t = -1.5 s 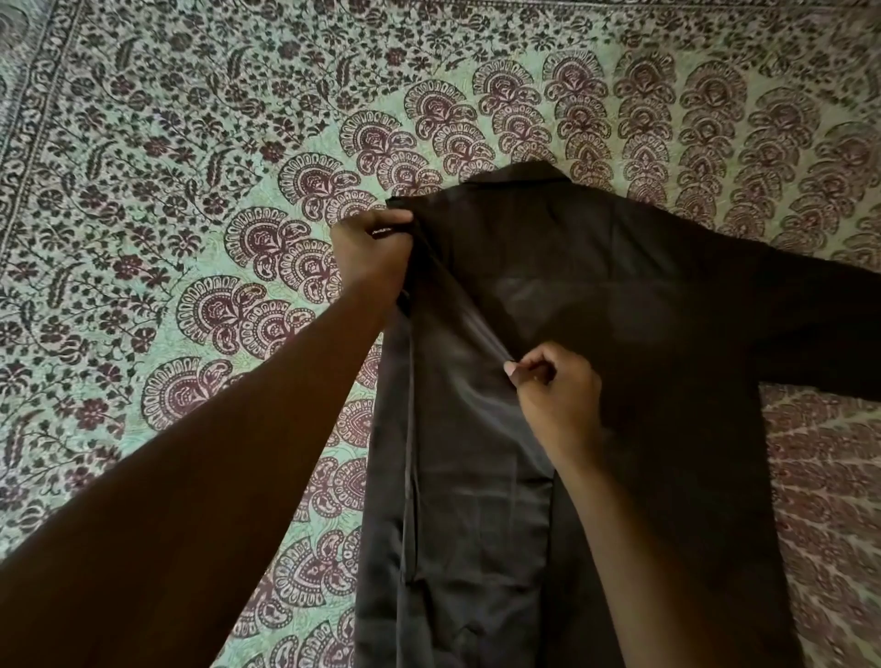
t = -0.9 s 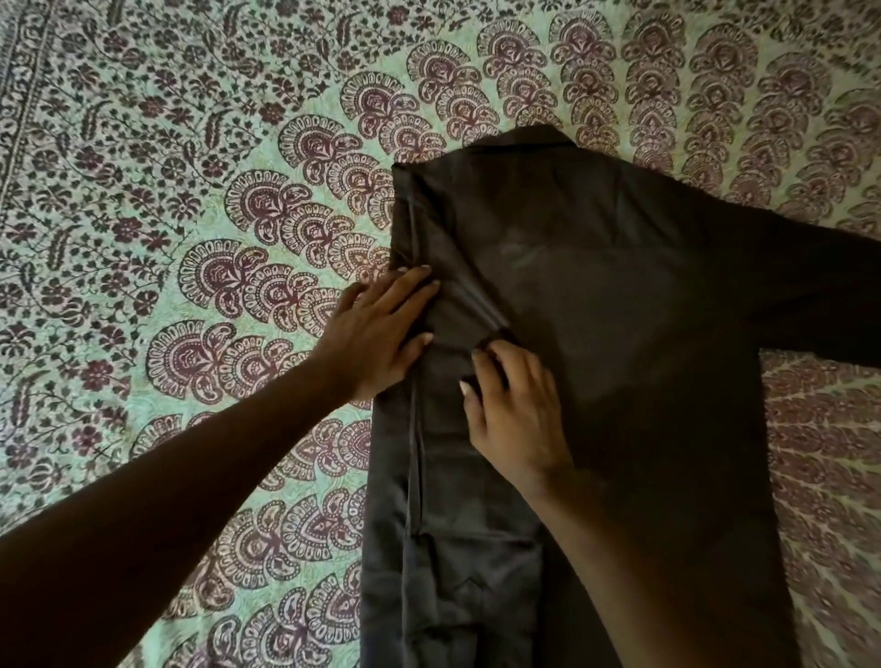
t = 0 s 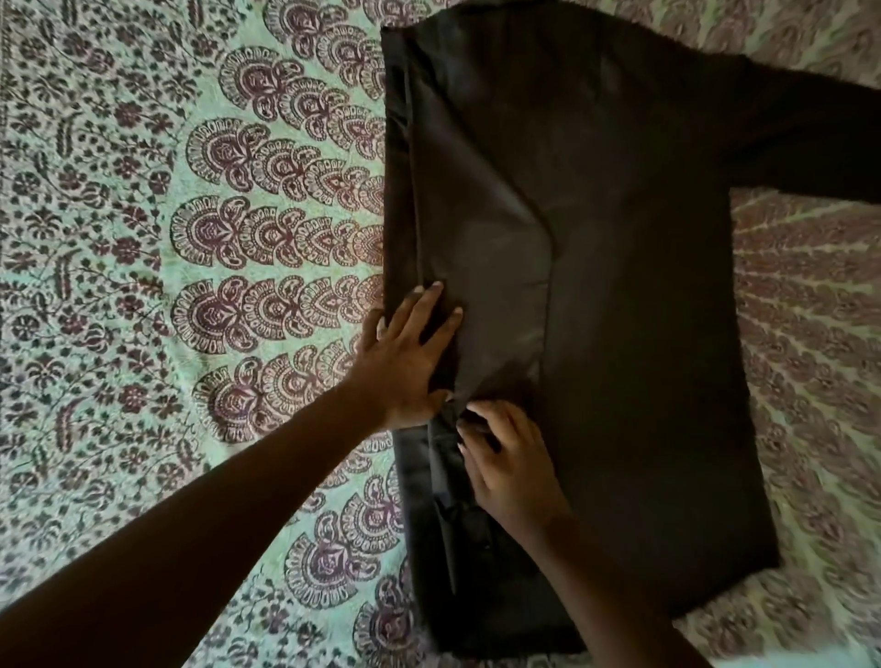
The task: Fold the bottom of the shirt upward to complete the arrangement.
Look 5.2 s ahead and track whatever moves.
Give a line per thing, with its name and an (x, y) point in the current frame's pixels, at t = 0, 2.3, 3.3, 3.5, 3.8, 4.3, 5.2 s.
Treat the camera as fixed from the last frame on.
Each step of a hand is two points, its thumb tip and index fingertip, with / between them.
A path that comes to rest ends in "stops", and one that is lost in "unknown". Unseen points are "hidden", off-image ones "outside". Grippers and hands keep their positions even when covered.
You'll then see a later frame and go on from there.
dark brown button-up shirt: (571, 303) (664, 191) (593, 257) (566, 245) (528, 235) (515, 236) (568, 261)
left hand: (451, 393)/(456, 308) (843, 245)/(855, 174) (478, 43)/(424, 28) (371, 42)/(317, 32) (274, 57)/(233, 38) (338, 102)/(300, 50) (639, 90)/(620, 29)
right hand: (472, 439)/(472, 424) outside (712, 131)/(718, 108) (623, 121)/(631, 108) (536, 110)/(547, 90) (491, 158)/(499, 129) (645, 224)/(650, 214)

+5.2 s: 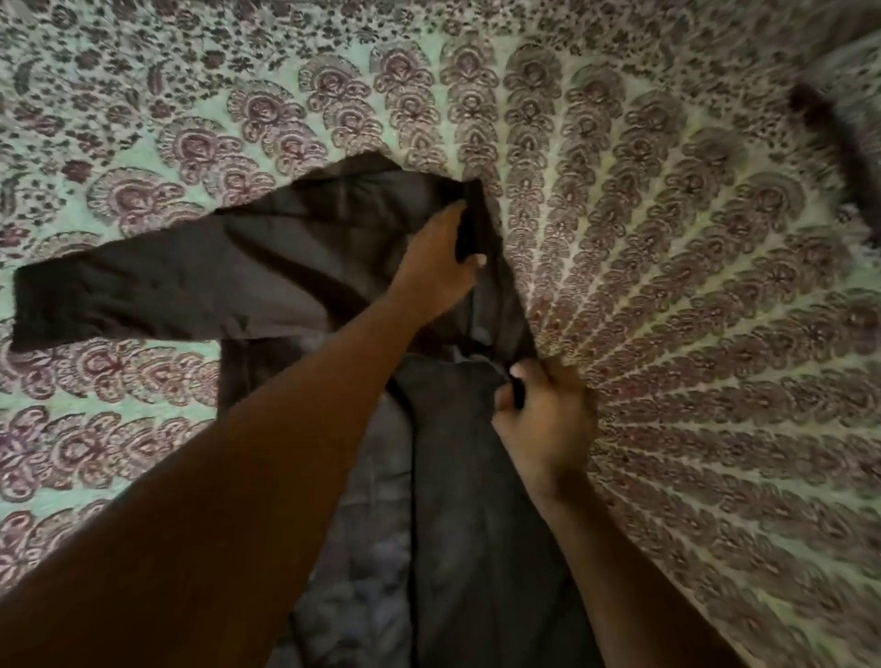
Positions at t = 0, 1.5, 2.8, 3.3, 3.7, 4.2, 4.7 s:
dark brown button-up shirt: (434, 441) (437, 492) (428, 483) (417, 491) (413, 479) (397, 463) (402, 480)
left hand: (481, 259)/(455, 202) (496, 411)/(507, 388) outside outside outside (560, 653)/(549, 563) outside/(579, 651)
right hand: (509, 394)/(515, 379) (529, 521)/(532, 500) outside outside outside (574, 597)/(573, 550) outside

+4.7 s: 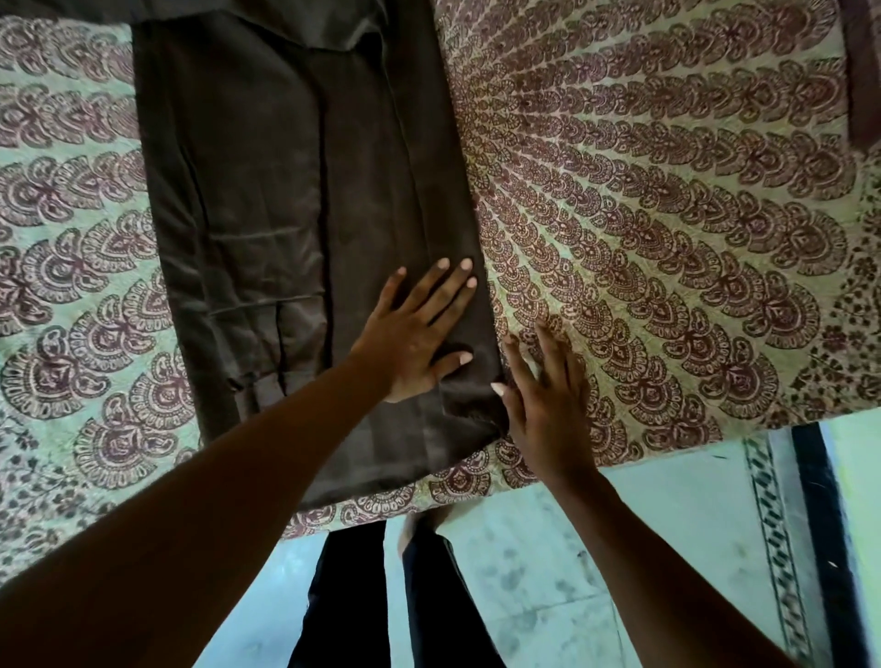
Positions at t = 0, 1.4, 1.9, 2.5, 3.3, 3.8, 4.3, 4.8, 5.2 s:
dark brown button-up shirt: (324, 172) (312, 158) (312, 158) (312, 123) (323, 154) (331, 173) (325, 185) (318, 172) (325, 155)
left hand: (465, 351)/(465, 281) (346, 195)/(331, 153) (107, 8)/outside outside (386, 194)/(396, 155) (413, 293)/(429, 290) (412, 345)/(426, 327) (386, 300)/(386, 268) (349, 190)/(315, 166)
right hand: (502, 380)/(510, 341) (420, 235)/(418, 211) (233, 8)/outside (219, 15)/outside (399, 57)/(389, 105) (453, 214)/(447, 206) (472, 313)/(480, 308) (454, 294)/(472, 279) (435, 245)/(451, 220)

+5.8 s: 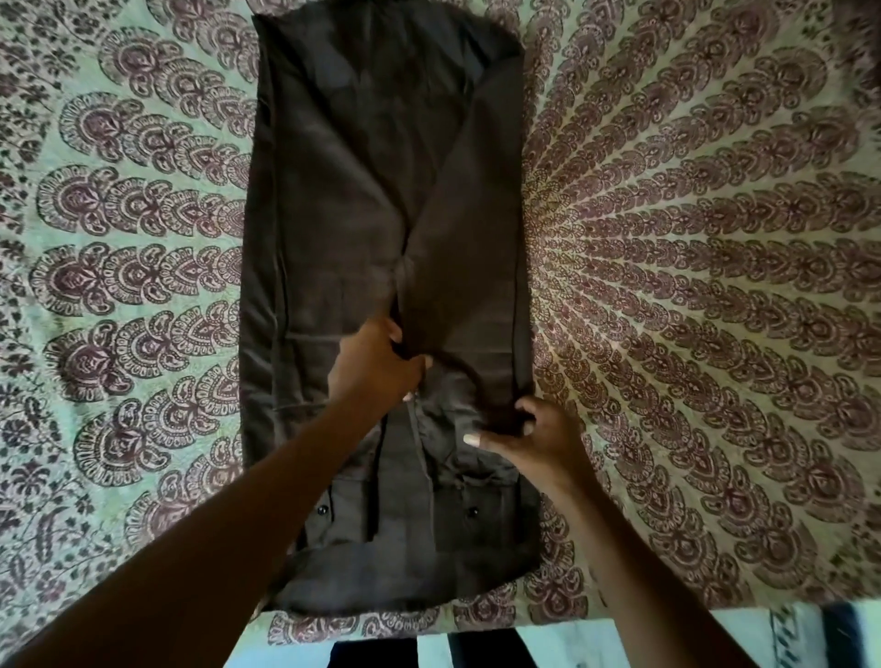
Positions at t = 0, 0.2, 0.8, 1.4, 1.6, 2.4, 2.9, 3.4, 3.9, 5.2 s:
dark brown button-up shirt: (392, 275) (390, 276) (392, 289) (404, 277) (411, 269) (405, 224) (406, 231) (404, 240) (406, 244) (381, 279)
left hand: (432, 358)/(400, 341) (441, 426)/(414, 407) (397, 390)/(387, 383) (412, 216)/(407, 199) (425, 190)/(417, 171) (436, 120)/(440, 122) (433, 114)/(437, 120) (429, 106)/(427, 116) (434, 111)/(428, 103) (468, 272)/(445, 221)
right hand: (468, 443)/(490, 422) (488, 467)/(496, 448) (459, 437)/(490, 432) (486, 212)/(498, 219) (493, 154)/(509, 160) (490, 29)/(486, 61) (486, 47)/(501, 35) (466, 109)/(479, 106) (475, 119)/(480, 109) (483, 312)/(510, 278)

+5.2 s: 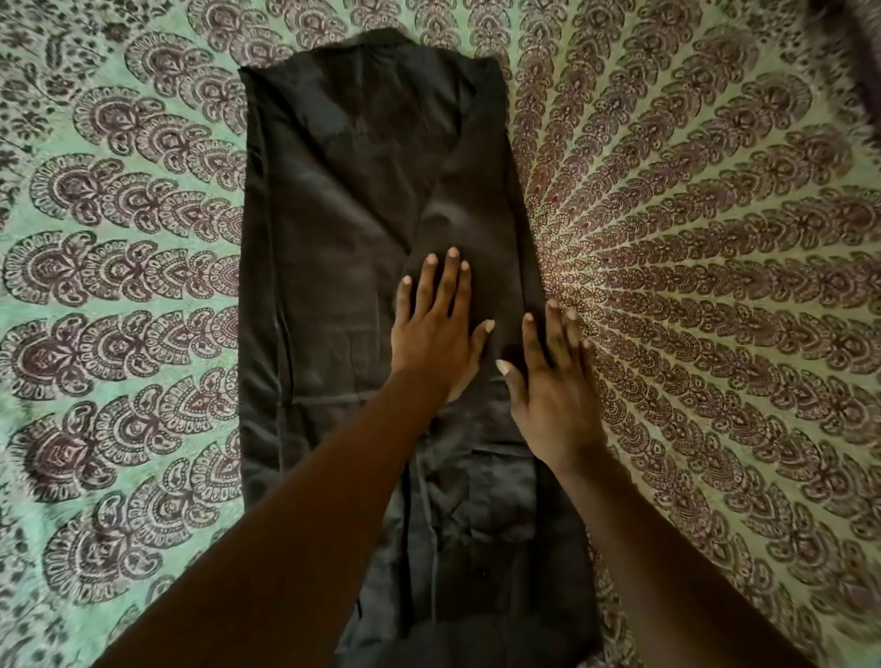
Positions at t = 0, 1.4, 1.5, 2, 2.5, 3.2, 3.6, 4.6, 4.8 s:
dark brown button-up shirt: (392, 331) (411, 371) (412, 368) (418, 366) (414, 373) (405, 363) (406, 363) (383, 255) (387, 250)
left hand: (488, 317)/(459, 265) (457, 540)/(455, 483) (460, 537)/(447, 499) (416, 558)/(401, 560) (408, 533)/(387, 484) outside/(297, 585) (270, 655)/(330, 582) (270, 292)/(275, 313) (266, 281)/(266, 320)
right hand: (508, 359)/(532, 320) (531, 519)/(565, 511) (527, 531)/(559, 515) (512, 549)/(533, 544) (464, 565)/(469, 503) (639, 577)/(552, 552) (570, 562)/(516, 549) (491, 245)/(502, 279) (506, 249)/(535, 282)

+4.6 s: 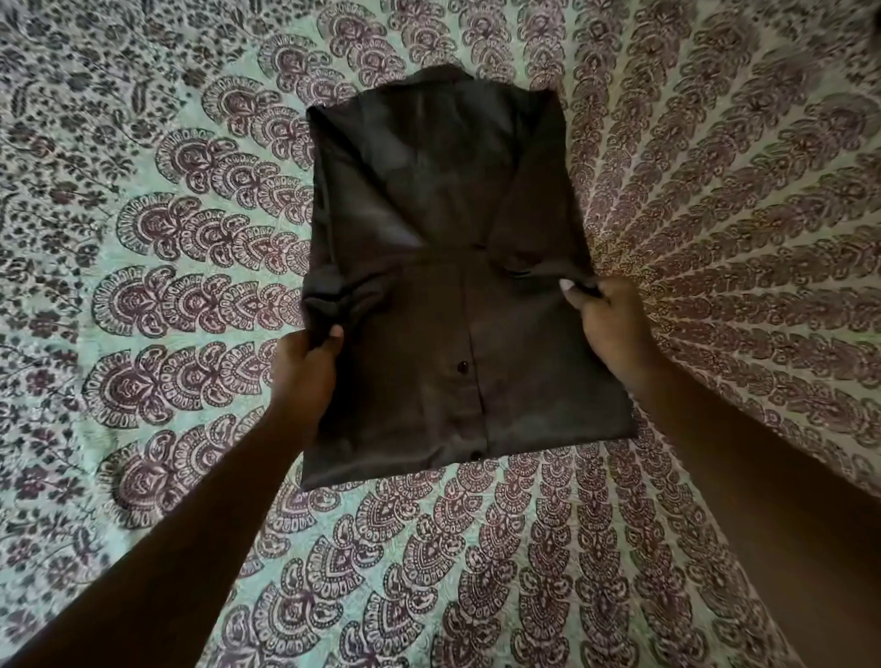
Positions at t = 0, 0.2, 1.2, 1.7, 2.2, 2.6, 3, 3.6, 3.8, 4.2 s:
dark brown button-up shirt: (447, 289) (451, 284) (456, 273) (457, 278) (457, 278) (457, 268) (456, 182) (440, 164) (433, 154) (435, 163)
left hand: (338, 327)/(341, 347) (333, 316)/(333, 354) (441, 349)/(415, 292) (370, 376)/(373, 334) (306, 500)/(350, 419) (323, 430)/(358, 404) (294, 217)/(297, 241) (300, 76)/(291, 87) (320, 71)/(281, 57) (413, 163)/(386, 101)
right hand: (557, 278)/(566, 311) (570, 281)/(603, 316) (465, 355)/(484, 301) (584, 368)/(568, 322) (632, 430)/(585, 394) (615, 408)/(586, 387) (614, 213)/(595, 213) (549, 52)/(559, 46) (523, 57)/(543, 36) (445, 144)/(455, 92)

